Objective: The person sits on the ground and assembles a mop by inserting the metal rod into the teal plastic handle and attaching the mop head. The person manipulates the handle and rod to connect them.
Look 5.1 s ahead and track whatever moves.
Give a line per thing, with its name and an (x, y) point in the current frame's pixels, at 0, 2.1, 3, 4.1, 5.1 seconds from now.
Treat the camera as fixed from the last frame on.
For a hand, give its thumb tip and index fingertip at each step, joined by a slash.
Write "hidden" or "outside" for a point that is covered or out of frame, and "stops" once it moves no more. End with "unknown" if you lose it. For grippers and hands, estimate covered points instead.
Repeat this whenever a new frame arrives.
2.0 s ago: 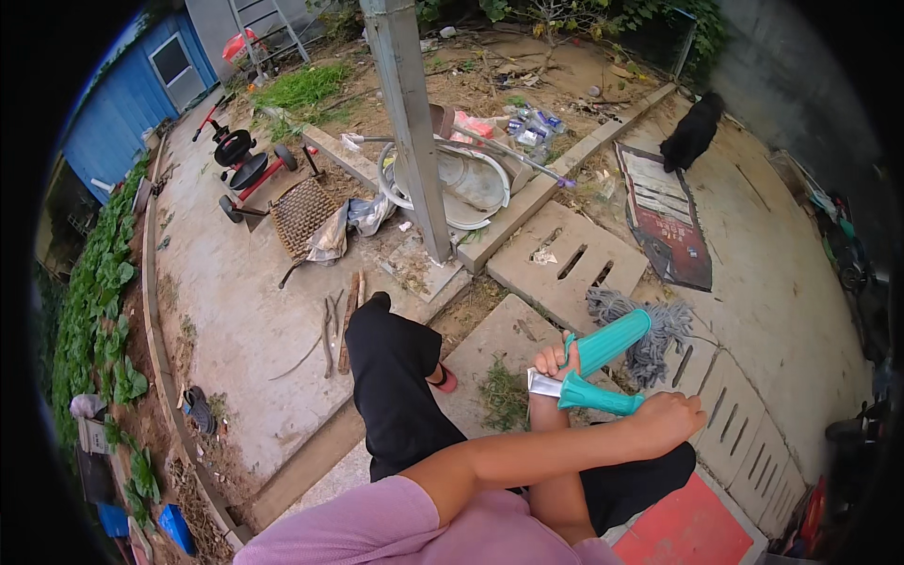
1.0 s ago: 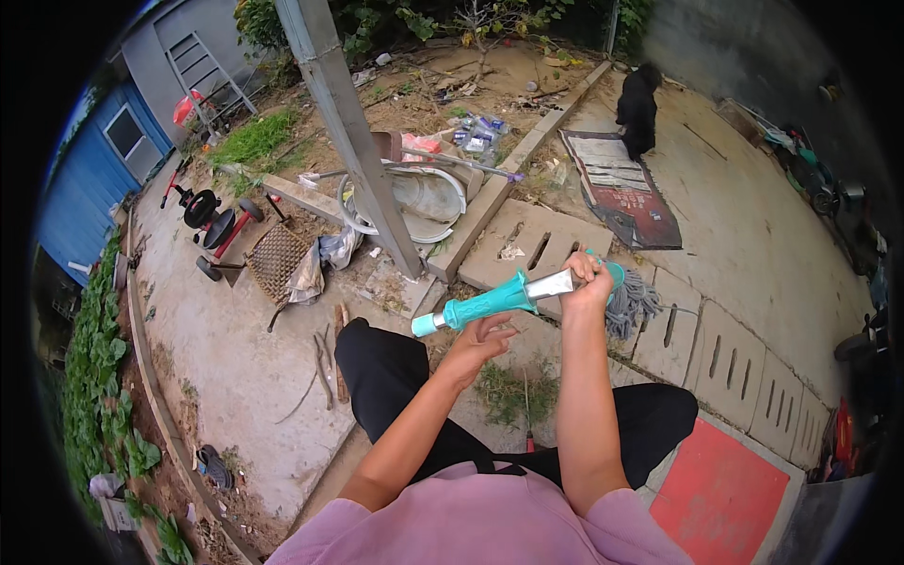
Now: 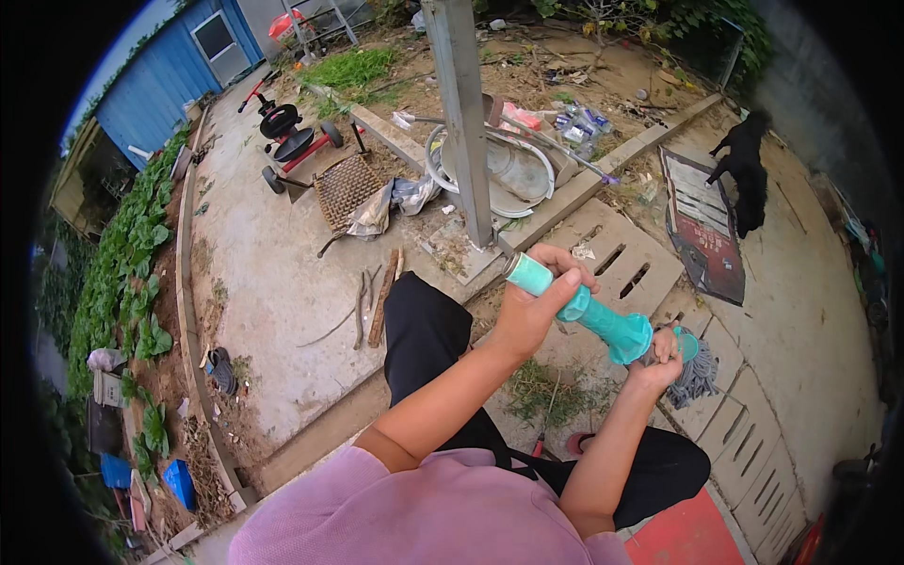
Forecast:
teal-handled mop with grey strings: (636, 342) (616, 108) (613, 329) (654, 339) (566, 368)
left hand: (577, 271)/(575, 271) (552, 144)/(599, 158) (634, 349)/(629, 340) (478, 275)/(485, 275) (650, 289)/(650, 264)
right hand: (682, 337)/(678, 319) (743, 114)/(734, 111) (547, 342)/(539, 337) (653, 313)/(641, 296) (545, 341)/(543, 352)

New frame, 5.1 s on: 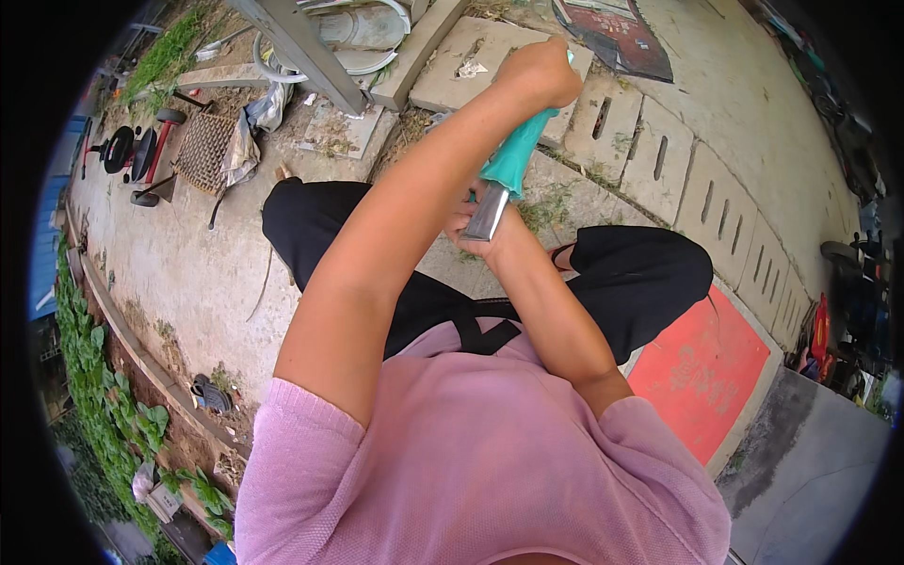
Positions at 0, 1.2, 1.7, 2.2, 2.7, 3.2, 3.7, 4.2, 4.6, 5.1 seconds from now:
teal-handled mop with grey strings: (497, 191) (539, 120) (500, 116) (554, 141) (580, 132) (538, 109) (550, 97) (532, 104) (522, 157) (498, 161)
left hand: (563, 73)/(553, 48) (427, 169)/(443, 162) (365, 143)/(366, 154) (280, 78)/(290, 82) (426, 152)/(412, 127) (481, 197)/(465, 198) (420, 141)/(400, 127) (390, 131)/(377, 111) (388, 186)/(375, 173) (374, 190)/(364, 174)
right hand: (459, 171)/(461, 184) (552, 91)/(531, 78) (502, 89)/(465, 77) (562, 110)/(551, 101) (586, 100)/(579, 100) (559, 90)/(533, 83) (579, 125)/(587, 86) (545, 113)/(540, 79) (577, 132)/(576, 132) (562, 170)/(572, 158)

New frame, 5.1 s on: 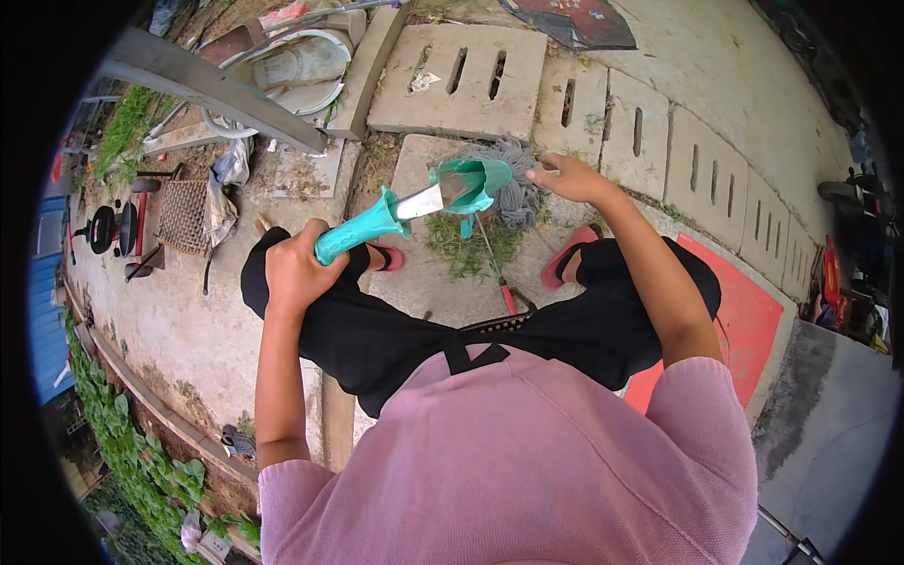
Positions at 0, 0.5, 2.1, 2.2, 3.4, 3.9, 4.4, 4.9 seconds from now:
teal-handled mop with grey strings: (455, 189) (490, 224) (442, 208) (446, 209) (492, 134) (530, 166) (524, 133) (516, 152)
large teal plastic sleeve fragment: hidden hidden hidden hidden hidden hidden (520, 167) (435, 156)
left hand: (338, 248)/(324, 235) (361, 276)/(345, 265) (311, 264)/(299, 248) (314, 265)/(301, 248) (464, 172)/(430, 171) (530, 222)/(508, 214) (545, 191)/(497, 148) (425, 154)/(432, 154)
right hand: (528, 176)/(540, 157) (518, 207)/(522, 187) (479, 198)/(476, 215) (473, 199)/(465, 217) (525, 161)/(517, 174) (551, 153)/(559, 129) (535, 99)/(528, 101) (544, 109)/(537, 123)

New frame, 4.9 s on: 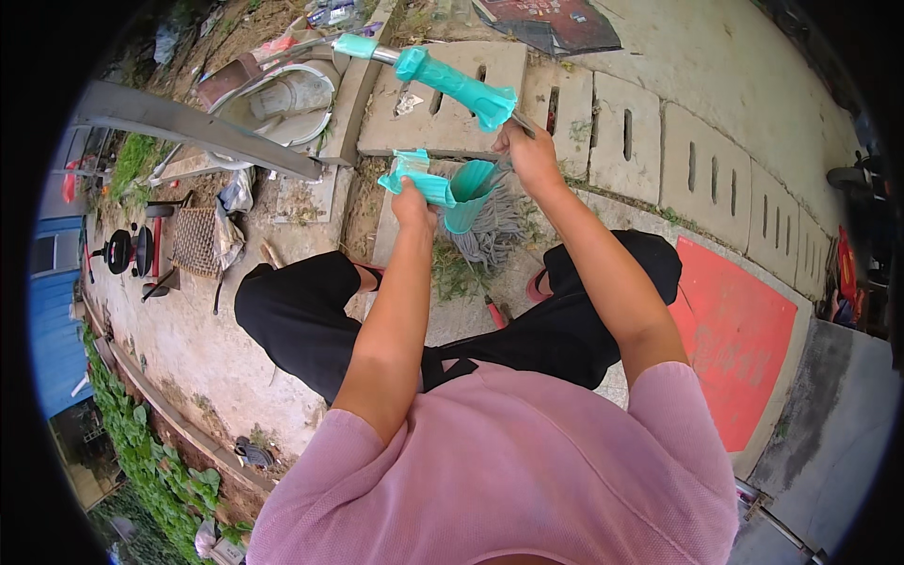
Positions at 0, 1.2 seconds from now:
teal-handled mop with grey strings: (480, 169) (527, 196)
large teal plastic sleeve fragment: (415, 178) (459, 213)
left hand: (405, 177)/(414, 176) (454, 190)/(478, 207)
right hand: (504, 122)/(499, 137) (580, 115)/(573, 131)

